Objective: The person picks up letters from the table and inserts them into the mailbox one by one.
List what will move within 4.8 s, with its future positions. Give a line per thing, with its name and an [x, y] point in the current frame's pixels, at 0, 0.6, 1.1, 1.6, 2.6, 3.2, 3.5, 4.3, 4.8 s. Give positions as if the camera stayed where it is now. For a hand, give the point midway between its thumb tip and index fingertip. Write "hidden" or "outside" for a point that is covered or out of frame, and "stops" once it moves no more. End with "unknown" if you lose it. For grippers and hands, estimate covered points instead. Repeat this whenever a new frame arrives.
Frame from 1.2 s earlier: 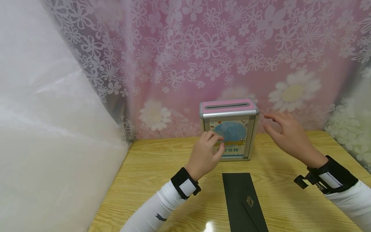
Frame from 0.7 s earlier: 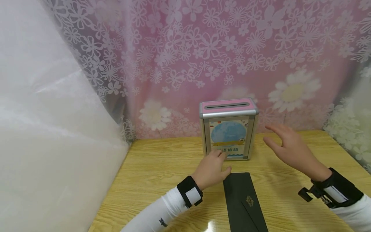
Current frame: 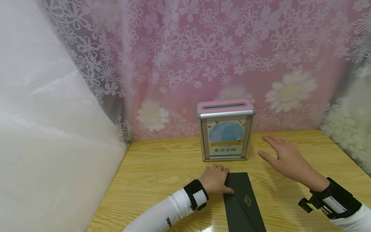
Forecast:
dark envelope with gold emblem: [242, 201] [242, 201] [242, 197] [242, 188] [244, 149] [240, 119] [238, 98] [232, 78] [228, 85]
left hand: [233, 180] [233, 183] [234, 174] [235, 161] [230, 154] [226, 125] [223, 105] [217, 85] [216, 93]
right hand: [262, 145] [260, 150] [255, 158] [252, 169] unknown

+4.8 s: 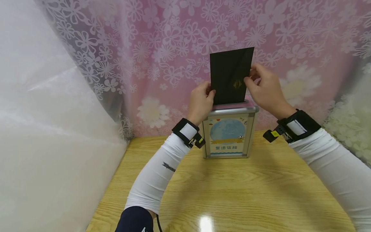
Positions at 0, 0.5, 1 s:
dark envelope with gold emblem: [230, 82] [230, 93] [227, 100]
right hand: [247, 72] [246, 68] [241, 85]

